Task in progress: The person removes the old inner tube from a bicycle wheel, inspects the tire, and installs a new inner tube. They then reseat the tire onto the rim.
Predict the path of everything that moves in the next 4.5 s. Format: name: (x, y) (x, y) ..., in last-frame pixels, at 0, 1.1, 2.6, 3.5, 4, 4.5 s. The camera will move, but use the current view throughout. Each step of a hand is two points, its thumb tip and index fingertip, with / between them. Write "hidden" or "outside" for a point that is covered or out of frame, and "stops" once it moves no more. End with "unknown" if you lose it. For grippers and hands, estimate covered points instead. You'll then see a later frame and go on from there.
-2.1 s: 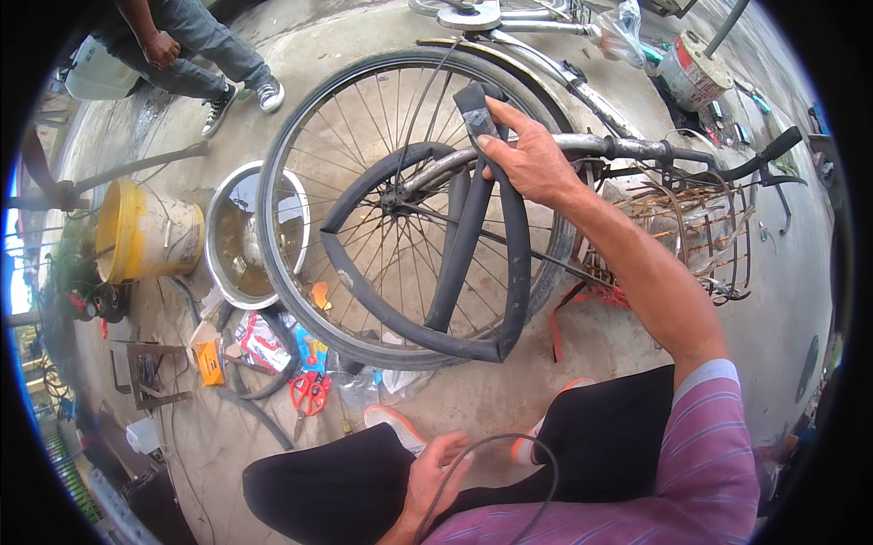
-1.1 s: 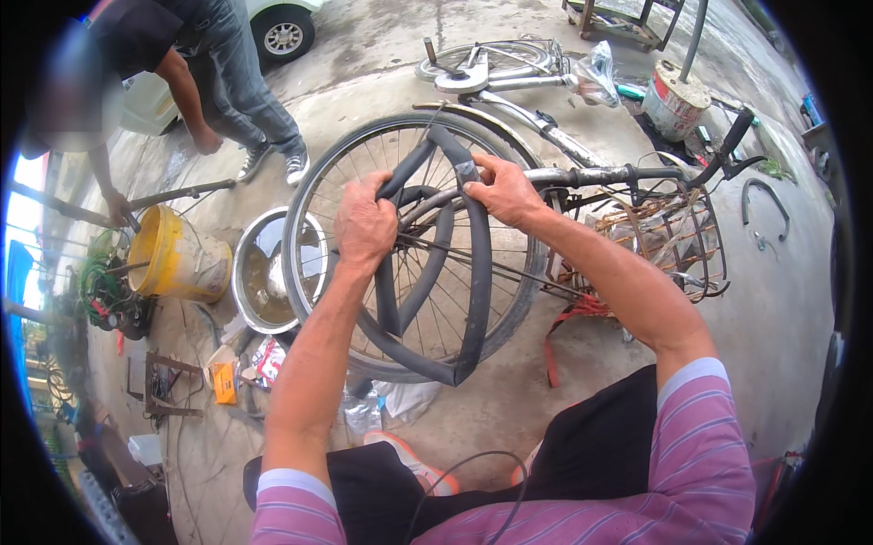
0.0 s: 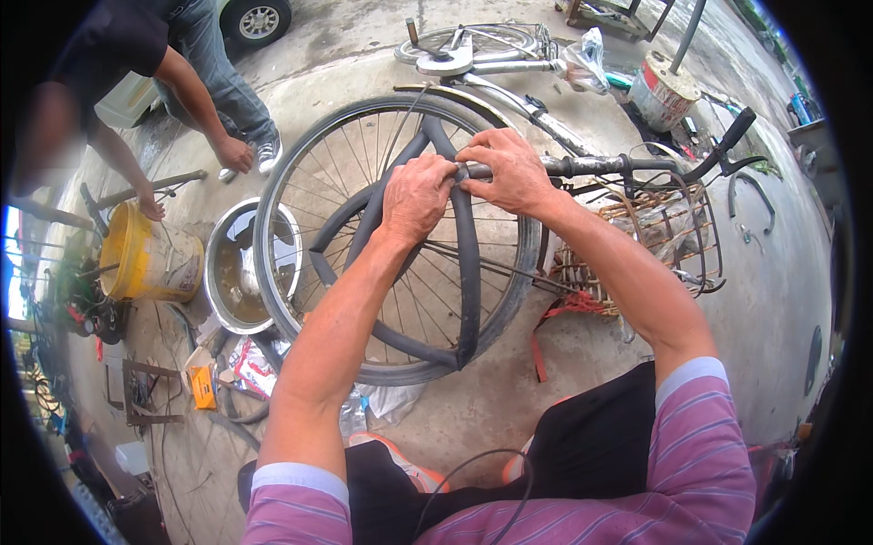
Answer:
black rubber inner tube: (416, 238) (423, 256) (401, 271) (405, 264) stops
screwdriver with yellow-green handle: hidden hidden (393, 135) (426, 145) (409, 141) (394, 145)
left hand: (452, 179)/(454, 173) (343, 448)/(331, 453) (429, 125)/(433, 126) (448, 132)/(446, 141) (436, 129)/(435, 132) (411, 134)/(422, 127)
right hand: (466, 184)/(462, 160) (481, 175)/(476, 153) (448, 191)/(445, 163) stops

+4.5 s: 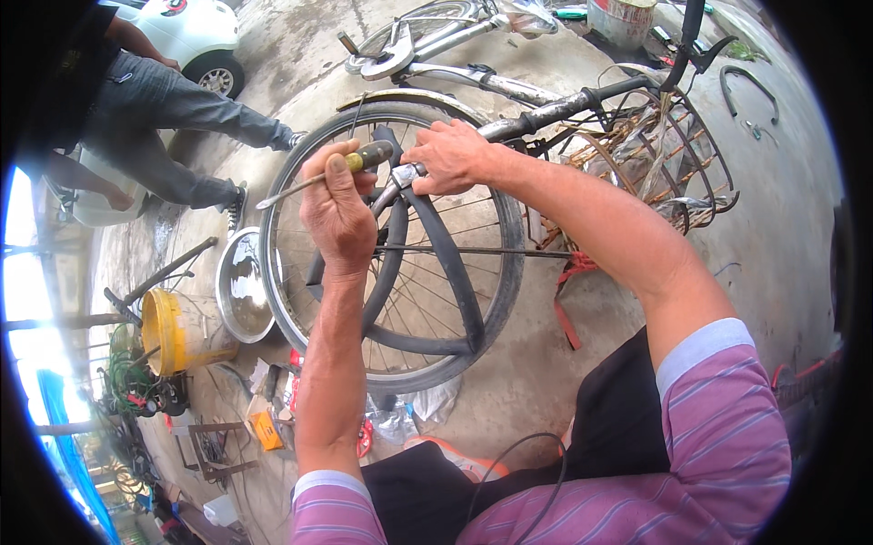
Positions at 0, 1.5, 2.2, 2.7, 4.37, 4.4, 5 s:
black rubber inner tube: (405, 270) (401, 265) (401, 259) (395, 255) (387, 220) (389, 217) (417, 223)
screwdriver with yellow-green handle: (338, 169) (358, 144) (365, 157) (362, 161) (355, 428) stops
spoked bicycle front wheel with tire: (389, 248) (389, 248) (389, 248) (389, 248) (402, 212) (402, 210) (391, 222)
left hand: (335, 160)/(349, 145) (359, 137)/(373, 131) (362, 149)/(375, 156) (363, 145)/(370, 156) (365, 365)/(372, 383) (373, 366)/(377, 387) (367, 383)/(361, 370)
right hand: (418, 187)/(408, 161) (413, 194)/(405, 160) (417, 200)/(397, 159) (418, 199)/(395, 160) (310, 167)/(298, 124) (316, 162)/(301, 117) (337, 177)/(334, 133)

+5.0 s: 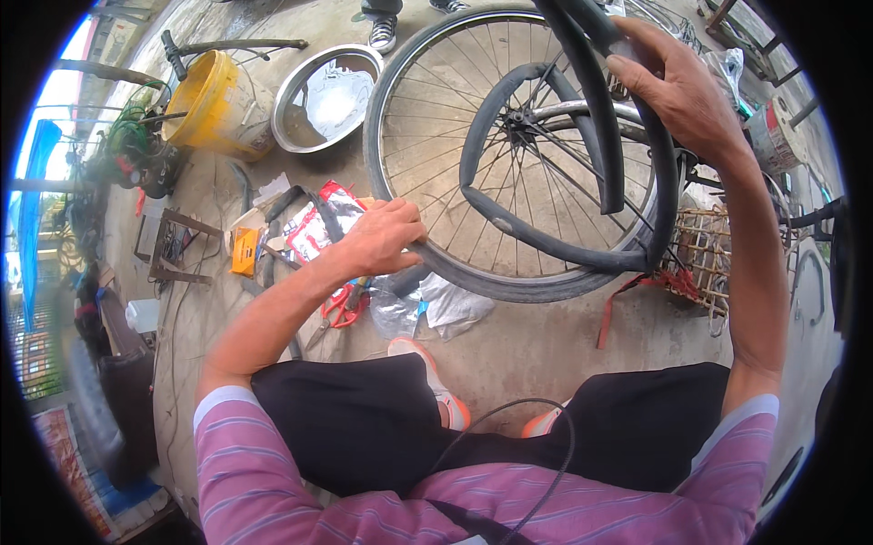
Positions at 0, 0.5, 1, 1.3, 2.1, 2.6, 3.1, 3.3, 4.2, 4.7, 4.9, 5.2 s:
black rubber inner tube: (604, 150) (569, 165) stops
spoked bicycle front wheel with tire: (520, 131) (518, 130) (515, 124) (510, 127) (489, 136) (495, 134) (493, 135) (497, 134) (499, 131) (500, 131) (499, 130) (492, 132)
left hand: (416, 258)/(418, 242) (408, 261)/(415, 249) (381, 197)/(347, 171) (375, 205)/(362, 207) (386, 230)/(369, 237) (362, 196)/(358, 202) (373, 223)/(375, 224) (386, 222)/(375, 230) (359, 206)/(369, 209) (386, 229)/(377, 249) (375, 201)/(356, 216) (361, 211)/(369, 214)
right hand: (613, 62)/(612, 31) (504, 288)/(502, 266) (494, 319)/(497, 306) (497, 319)/(503, 309) (433, 300)/(448, 297) (483, 321)/(496, 314) (437, 304)/(452, 302) (424, 299)/(439, 291) (461, 311)/(477, 310) (438, 310)/(452, 298) (447, 320)/(458, 303) (457, 324)/(461, 305)

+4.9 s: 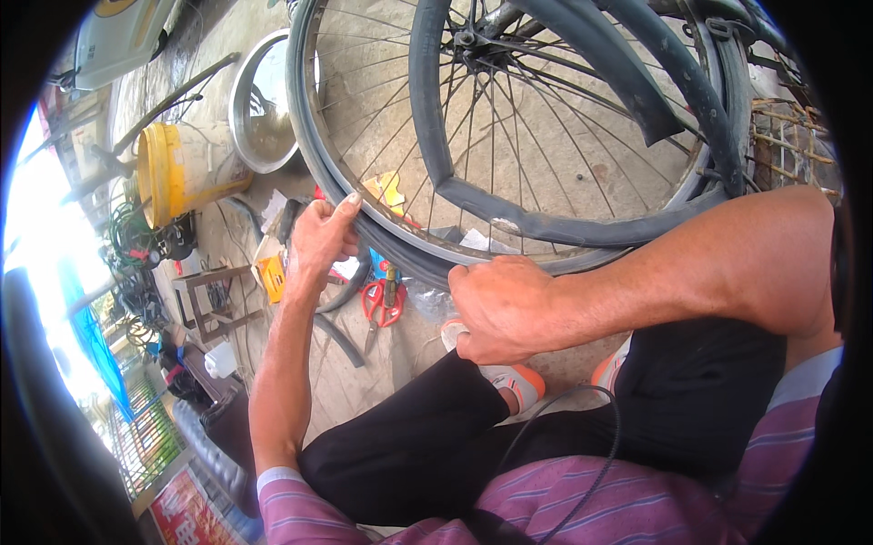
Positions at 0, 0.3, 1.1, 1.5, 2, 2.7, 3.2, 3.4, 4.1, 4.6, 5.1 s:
left hand: (355, 204)/(346, 225) (343, 225)/(356, 220) (400, 249)/(399, 263) (342, 191)/(330, 200) (339, 229)/(351, 215) (349, 185)/(335, 195) (325, 209)/(335, 200) (333, 203)/(338, 205) (413, 245)/(426, 250) (365, 194)/(358, 208) (336, 218)/(349, 211)
right hand: (474, 334)/(486, 302) (485, 340)/(489, 305) (437, 318)/(464, 302) (451, 324)/(469, 295) (466, 332)/(486, 307) (474, 319)/(481, 308) (464, 330)/(477, 301) (465, 330)/(481, 303) (497, 333)/(515, 293) (509, 333)/(518, 288) (490, 333)/(508, 300)

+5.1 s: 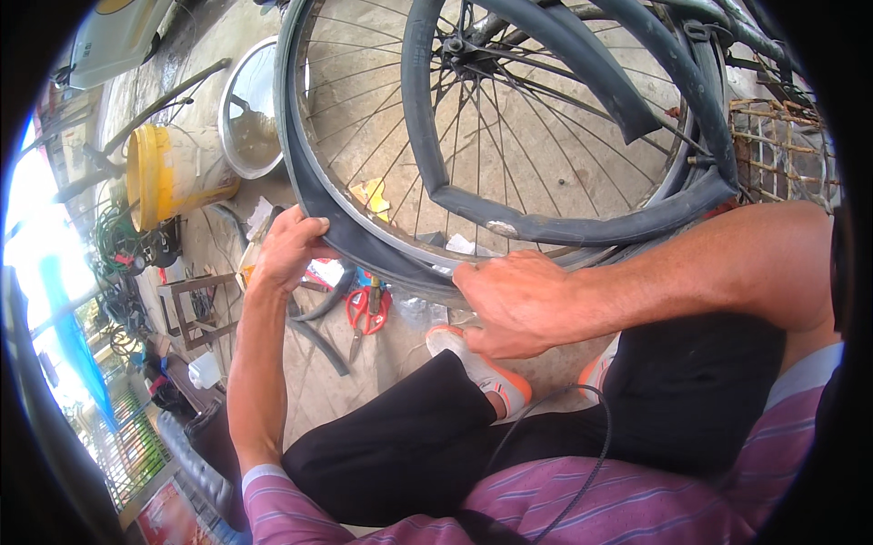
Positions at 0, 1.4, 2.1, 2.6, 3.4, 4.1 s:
black rubber inner tube: (566, 109) (566, 109) (566, 109) (566, 109) (586, 70) (362, 207)
left hand: (323, 221)/(335, 215) (309, 200)/(319, 187) (334, 195)/(329, 203) (380, 237)/(386, 240) (383, 227)/(384, 240) (257, 258)/(285, 218)
right hand: (476, 331)/(493, 300) (466, 338)/(491, 297) (507, 327)/(512, 303) (485, 324)/(488, 288) outside (432, 189)/(426, 137)

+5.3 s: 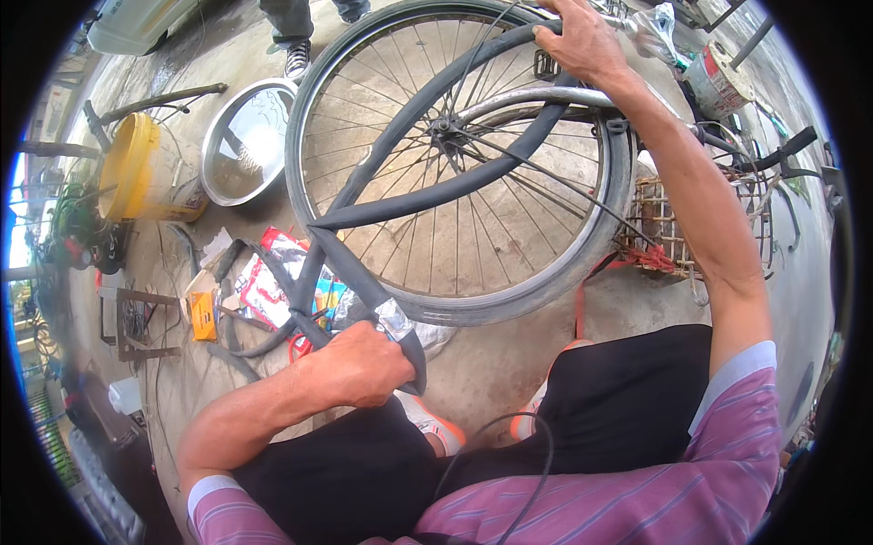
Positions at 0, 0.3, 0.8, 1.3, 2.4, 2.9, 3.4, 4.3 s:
black rubber inner tube: (409, 204) (401, 216) (415, 175) (411, 156) (403, 212) (411, 219) (412, 229) (380, 291)
spoked bicycle front wheel with tire: (447, 136) (447, 136) (447, 136) (447, 136) (447, 134) (428, 143) (442, 146) (439, 137)
left hand: (380, 384)/(387, 377) (399, 389)/(406, 381) (239, 204)/(230, 176) (304, 189)/(286, 165) (313, 218)/(296, 225) (290, 233)/(293, 227) (317, 249)/(316, 247) (304, 207)/(291, 217)
right hand: (542, 28)/(547, 6) (404, 226)/(379, 195) (564, 286)/(540, 285) (532, 308)/(493, 256) (406, 238)/(426, 245) (404, 235)/(423, 245) (407, 245)/(420, 256) (407, 326)/(421, 318)

